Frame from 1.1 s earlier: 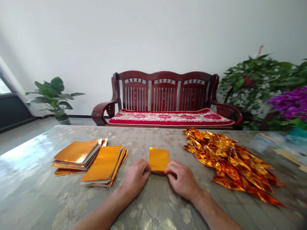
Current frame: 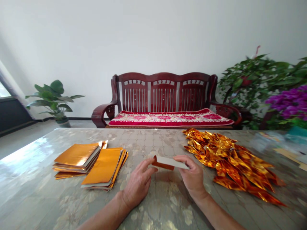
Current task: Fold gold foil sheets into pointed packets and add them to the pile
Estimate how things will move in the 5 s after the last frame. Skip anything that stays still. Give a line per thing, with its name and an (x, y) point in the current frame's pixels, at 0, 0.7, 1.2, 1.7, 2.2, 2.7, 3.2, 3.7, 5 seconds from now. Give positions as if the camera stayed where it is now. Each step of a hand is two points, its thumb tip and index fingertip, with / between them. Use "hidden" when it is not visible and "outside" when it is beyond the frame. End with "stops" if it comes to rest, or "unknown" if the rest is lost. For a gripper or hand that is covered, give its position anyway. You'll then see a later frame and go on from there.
gold foil sheet: (169, 164) (159, 167) (160, 162) stops
left hand: (147, 174)/(159, 170) (149, 175)/(155, 176) (151, 173)/(154, 171) (153, 172)/(152, 177) (152, 169)/(151, 176) (150, 169)/(148, 175) (151, 170)/(147, 175) (151, 170)/(146, 176) (150, 172)/(147, 176)
right hand: (176, 162)/(174, 161) (170, 174)/(163, 173) (168, 172)/(166, 176) (168, 170)/(167, 173) (166, 171)/(167, 175) (167, 168)/(170, 174) (168, 170)/(172, 175) stops

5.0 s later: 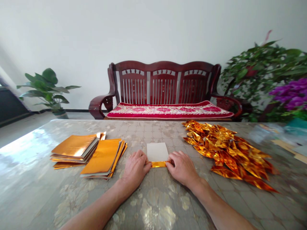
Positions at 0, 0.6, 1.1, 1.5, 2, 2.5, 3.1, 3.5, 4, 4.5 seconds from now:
gold foil sheet: (157, 155) (158, 154) (157, 154) (157, 155) (154, 155) (155, 156) (153, 160) (161, 155) (159, 154) (158, 154)
left hand: (149, 163)/(146, 166) (153, 166)/(162, 164) (156, 173)/(161, 168) (147, 176)/(151, 173) (151, 177)/(154, 177) (157, 177)/(158, 179) (150, 162)/(156, 162) (154, 165)/(158, 163) (153, 163)/(154, 167) (151, 160)/(151, 164)
right hand: (169, 162)/(171, 164) (169, 162)/(170, 159) (163, 161)/(166, 149) (169, 160)/(168, 150) (170, 156)/(172, 158) (170, 159)/(169, 156) (162, 164)/(160, 157) (170, 160)/(166, 162) (165, 165)/(163, 164) (168, 158)/(167, 161)

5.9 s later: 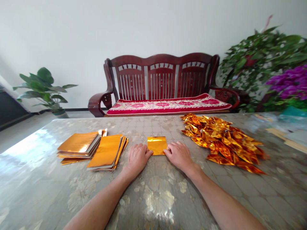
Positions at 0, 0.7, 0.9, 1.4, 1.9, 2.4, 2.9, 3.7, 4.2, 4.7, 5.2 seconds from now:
left hand: (151, 151)/(146, 155) (151, 151)/(148, 148) (152, 152)/(155, 149) (156, 159)/(159, 156) (151, 161)/(155, 157) (148, 160)/(150, 159) (150, 152)/(146, 151) (148, 149)/(147, 151) (151, 149)/(144, 138) (146, 154)/(154, 140) (149, 153)/(155, 152)
right hand: (166, 149)/(170, 153) (166, 150)/(169, 152) (166, 150)/(169, 152) (163, 152)/(162, 153) (168, 158)/(164, 156) (174, 154)/(170, 155) (168, 154)/(167, 157) (165, 157)/(164, 159) (164, 157)/(162, 159) (160, 158)/(154, 150) (164, 155)/(161, 156)

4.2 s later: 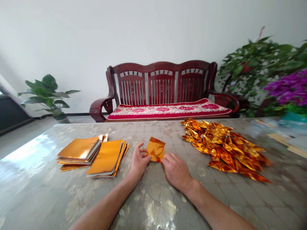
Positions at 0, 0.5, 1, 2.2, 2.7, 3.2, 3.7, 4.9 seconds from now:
gold foil sheet: (156, 149) (158, 154) (160, 154) (161, 155) (160, 156) (160, 156) (161, 156) (161, 158)
left hand: (152, 155)/(145, 144) (147, 160)/(155, 146) (149, 160)/(156, 158) (153, 159)/(153, 163) (154, 157)/(150, 162) (153, 157)/(149, 162) (155, 160)/(157, 160) (149, 162)/(154, 157)
right hand: (165, 163)/(163, 165) (161, 164)/(155, 156) (165, 162)/(162, 162) (168, 159)/(168, 162) (169, 158)/(169, 160) (168, 158)/(168, 160) (169, 158)/(168, 158) (170, 165)/(165, 168)

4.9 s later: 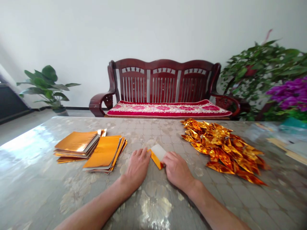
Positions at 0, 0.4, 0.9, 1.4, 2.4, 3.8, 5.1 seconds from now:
left hand: (147, 159)/(152, 154) (147, 154)/(154, 151) (149, 154)/(155, 152) (148, 155)/(152, 152) (148, 163)/(155, 161) (152, 159)/(153, 162) (151, 158)/(150, 163)
right hand: (167, 163)/(162, 166) (165, 163)/(156, 165) (162, 165)/(154, 165) (163, 164)/(154, 165) (161, 165)/(157, 161) (158, 158)/(157, 161) (164, 157)/(160, 156)

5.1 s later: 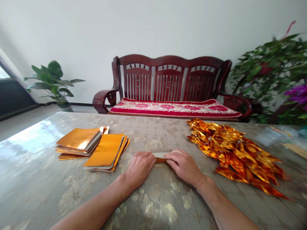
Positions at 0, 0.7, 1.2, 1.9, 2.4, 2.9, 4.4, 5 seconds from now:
left hand: (155, 160)/(153, 164) (154, 156)/(151, 160) (152, 156)/(150, 159) (152, 155)/(150, 158) (152, 155)/(149, 158) (150, 155)/(150, 152) (160, 172)/(163, 162) (152, 172)/(157, 173)
right hand: (168, 159)/(164, 158) (172, 156)/(170, 159) (173, 155)/(171, 158) (172, 155)/(171, 158) (172, 155)/(171, 155) (172, 155)/(172, 154) (167, 161)/(167, 162) (169, 163)/(167, 167)

